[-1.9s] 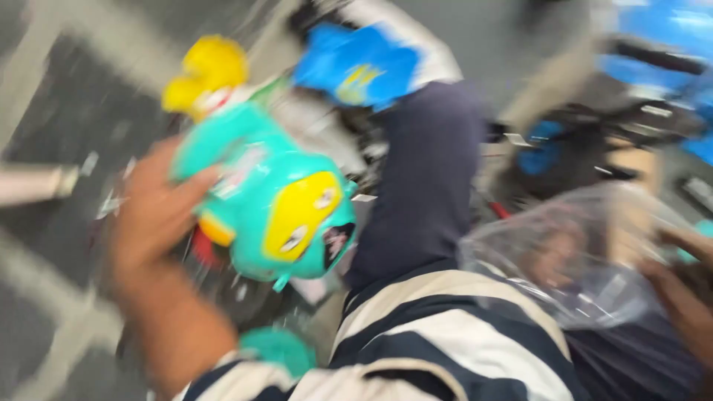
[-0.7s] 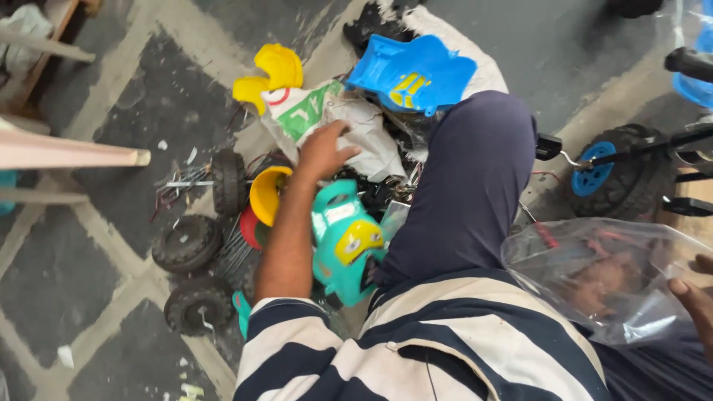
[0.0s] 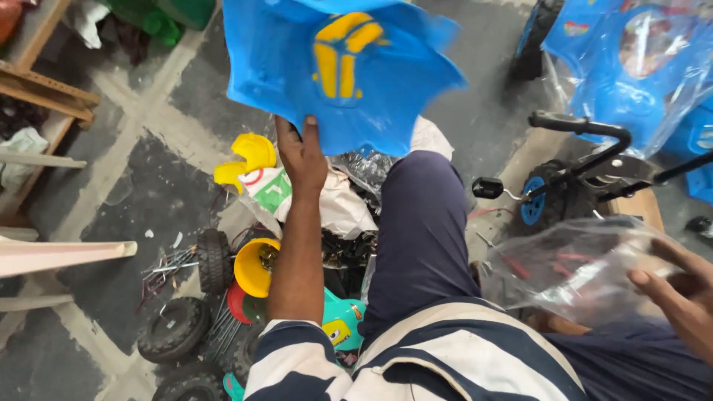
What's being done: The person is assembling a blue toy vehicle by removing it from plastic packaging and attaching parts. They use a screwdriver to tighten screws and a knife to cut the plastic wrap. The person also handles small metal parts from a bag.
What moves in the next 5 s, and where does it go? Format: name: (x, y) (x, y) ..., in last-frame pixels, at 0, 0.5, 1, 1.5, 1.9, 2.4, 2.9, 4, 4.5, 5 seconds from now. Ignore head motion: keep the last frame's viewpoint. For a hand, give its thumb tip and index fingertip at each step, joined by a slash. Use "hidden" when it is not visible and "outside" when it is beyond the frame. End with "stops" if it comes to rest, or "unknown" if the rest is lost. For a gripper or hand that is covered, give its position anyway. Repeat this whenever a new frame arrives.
blue toy front fairing with yellow face: (340, 69) (693, 144) outside outside outside (704, 279) (660, 239) (611, 146) (612, 186) (621, 181)
clear plastic bag: (579, 273) (565, 244) (677, 259) (643, 239) (688, 210) (569, 193) hidden (599, 229) (552, 212) (557, 214)
left hand: (311, 121)/(298, 100) (561, 172)/(565, 151) (611, 284)/(642, 234) (541, 196)/(565, 185) (598, 208)/(649, 162) (549, 213)/(593, 163) (538, 239)/(550, 191) (490, 168)/(491, 164) (480, 180)/(492, 169) (487, 182)/(499, 171)
right hand: (633, 272)/(655, 247) (677, 223)/(685, 217) outside outside outside (704, 225)/(699, 205) (629, 220)/(654, 193) (704, 250)/(702, 235) (683, 246)/(688, 234) (690, 237)/(709, 235)

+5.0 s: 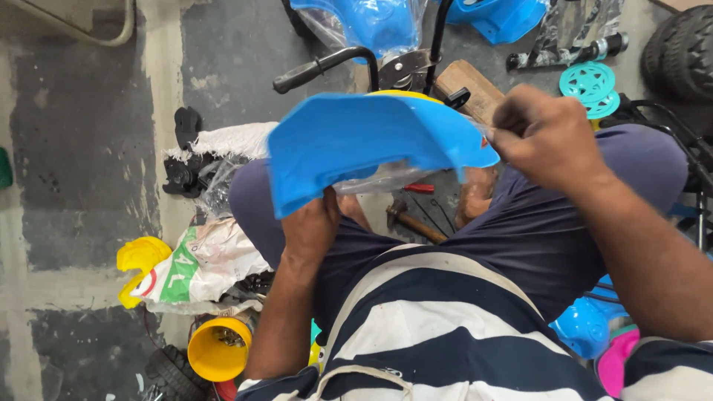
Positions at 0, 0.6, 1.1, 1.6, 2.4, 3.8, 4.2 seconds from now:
blue toy front fairing with yellow face: (373, 143) (385, 128) (431, 154) (448, 185) (454, 154) (431, 190) (417, 192)
clear plastic bag: (390, 176) (437, 183) (421, 205) (437, 229) (458, 173) (434, 190) (438, 192)
left hand: (326, 183)/(326, 170) (336, 183)/(332, 157) (359, 197)/(351, 157) (359, 232)/(372, 195) (357, 167)/(363, 155) (398, 157)/(395, 131) (370, 157)/(378, 145)
right hand: (489, 135)/(500, 125) (488, 125)/(488, 118) (497, 155)/(494, 139) (524, 194)/(515, 197) (581, 161)/(574, 160) (461, 218)/(445, 205) (492, 218)/(467, 201)

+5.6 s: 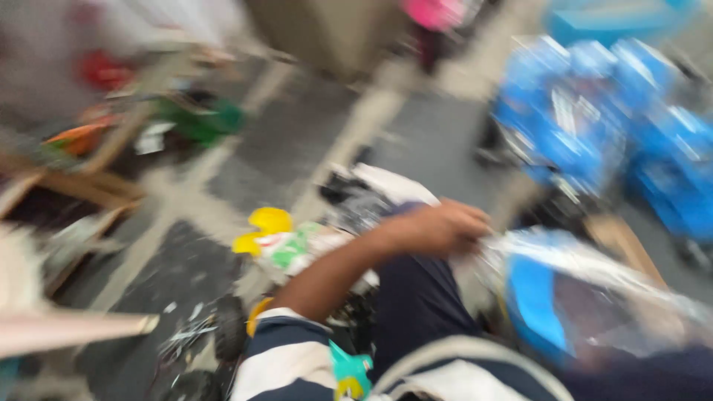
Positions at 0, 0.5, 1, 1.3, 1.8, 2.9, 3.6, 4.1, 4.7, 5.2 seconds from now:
blue toy front fairing with yellow face: (540, 301) (561, 289) (563, 287) (581, 290) (543, 321) (532, 322) (530, 289) (532, 312) (539, 309) (532, 307)
clear plastic bag: (585, 295) (575, 283) (586, 281) (607, 291) (543, 321) (532, 318) (530, 289) (532, 312) (541, 310) (532, 307)
left hand: (476, 253)/(484, 241) (476, 242)/(468, 231) (486, 234)/(486, 218) (502, 228)/(494, 233) (531, 285)/(535, 286) (533, 309)/(523, 303) (535, 334)/(518, 321) (543, 305)/(536, 301) (534, 293)/(516, 281) (491, 310)/(488, 325)
right hand: (652, 290)/(655, 272) (682, 317)/(696, 299) (709, 326)/(712, 308) outside (552, 326)/(550, 309) (534, 319)/(530, 310) (544, 314)/(550, 312) (557, 304)/(559, 304) (516, 329)/(523, 325) (520, 337)/(518, 318)

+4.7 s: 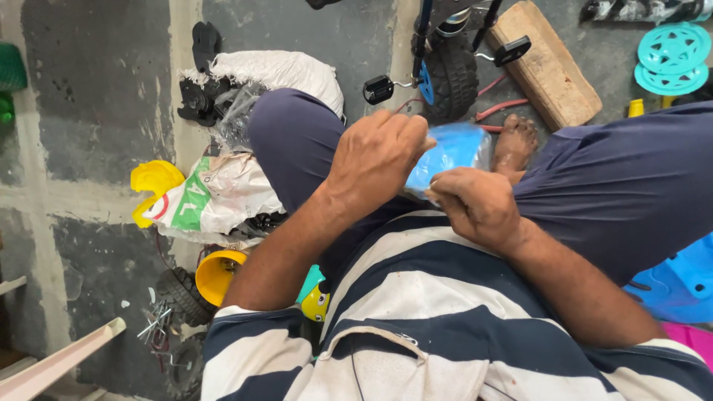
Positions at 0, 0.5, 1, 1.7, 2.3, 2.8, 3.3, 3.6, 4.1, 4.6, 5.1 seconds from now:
blue toy front fairing with yellow face: (446, 158) (436, 163) (402, 161) (439, 170) (412, 159) (413, 160) (417, 159) (405, 142) (426, 168) (448, 157) (473, 172)
clear plastic bag: (448, 158) (436, 163) (402, 161) (437, 176) (412, 159) (413, 160) (417, 159) (405, 142) (426, 168) (448, 157) (473, 172)
left hand: (433, 144)/(410, 141) (399, 190)/(404, 203) (414, 194)/(394, 201) (416, 193)/(408, 195) (413, 182)/(389, 185) (404, 183)/(388, 190) (410, 172)/(400, 179) (417, 168)/(415, 145) (425, 191)/(450, 157) (460, 205)/(457, 197) (494, 232)/(510, 211)
right hand: (432, 191)/(436, 186) (437, 204)/(424, 190) (435, 193)/(429, 185) (418, 165)/(417, 153) (423, 179)/(420, 158) (427, 190)/(426, 181) (454, 182)/(431, 170) (461, 179)/(443, 152) (459, 169)/(465, 157) (454, 167)/(461, 186) (505, 204)/(489, 203)

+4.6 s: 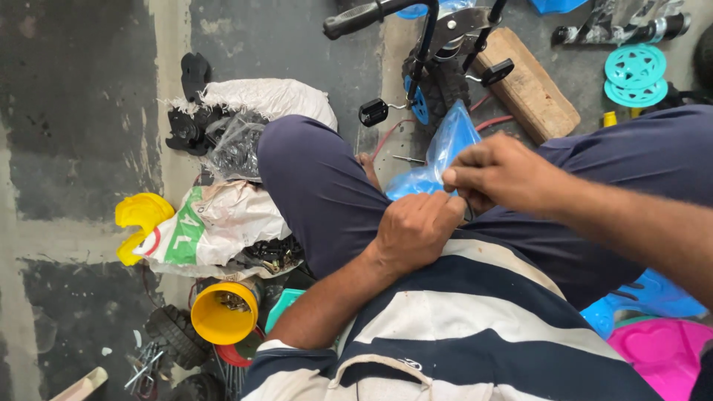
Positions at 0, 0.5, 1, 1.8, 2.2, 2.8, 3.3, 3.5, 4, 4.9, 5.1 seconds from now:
blue toy front fairing with yellow face: (440, 167) (464, 180) (499, 179) (519, 155) (495, 152) (490, 160) (500, 159) (500, 153) (498, 149) (485, 129) (459, 105)
clear plastic bag: (440, 167) (464, 180) (499, 179) (525, 153) (501, 150) (494, 158) (503, 157) (503, 152) (500, 149) (485, 129) (462, 94)
left hand: (456, 213)/(453, 205) (491, 236)/(504, 215) (522, 241)/(536, 228) (533, 188)/(538, 172) (522, 194)/(534, 180) (511, 202)/(529, 187) (515, 199)/(526, 181) (513, 198)/(522, 178) (508, 200)/(509, 187) (401, 143)/(394, 126) (302, 130)/(285, 107)
right hand: (446, 176)/(454, 193) (497, 208)/(482, 207) (523, 228)/(514, 233) (545, 183)/(549, 181) (542, 190)/(543, 177) (525, 201)/(517, 200) (528, 202)/(523, 197) (522, 199)/(517, 195) (522, 204)/(523, 190) (522, 169)/(548, 150) (577, 149)/(620, 79)

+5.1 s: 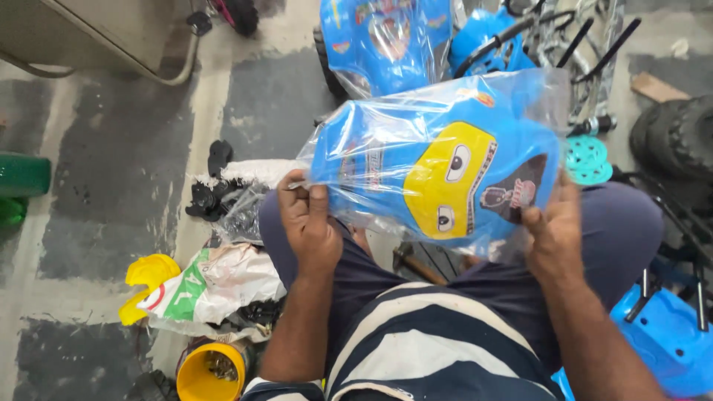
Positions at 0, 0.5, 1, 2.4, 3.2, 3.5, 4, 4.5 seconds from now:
blue toy front fairing with yellow face: (435, 173) (418, 166) (470, 135) (431, 167) (445, 157) (444, 158) (421, 147) (424, 136)
clear plastic bag: (437, 165) (420, 157) (470, 120) (425, 155) (441, 145) (439, 145) (414, 135) (418, 126)
left hand: (317, 187)/(306, 170) (336, 196)/(339, 173) (355, 212)/(358, 186) (368, 174)/(370, 171) (386, 165)/(375, 142) (383, 159)/(383, 145) (364, 148)/(366, 135) (368, 140)/(371, 137)
right hand: (527, 207)/(556, 160) (482, 205)/(487, 169) (521, 186)/(522, 154) (483, 113)/(481, 104) (491, 102)/(487, 99) (486, 103)/(479, 97) (470, 89)/(465, 85) (490, 83)/(482, 68)

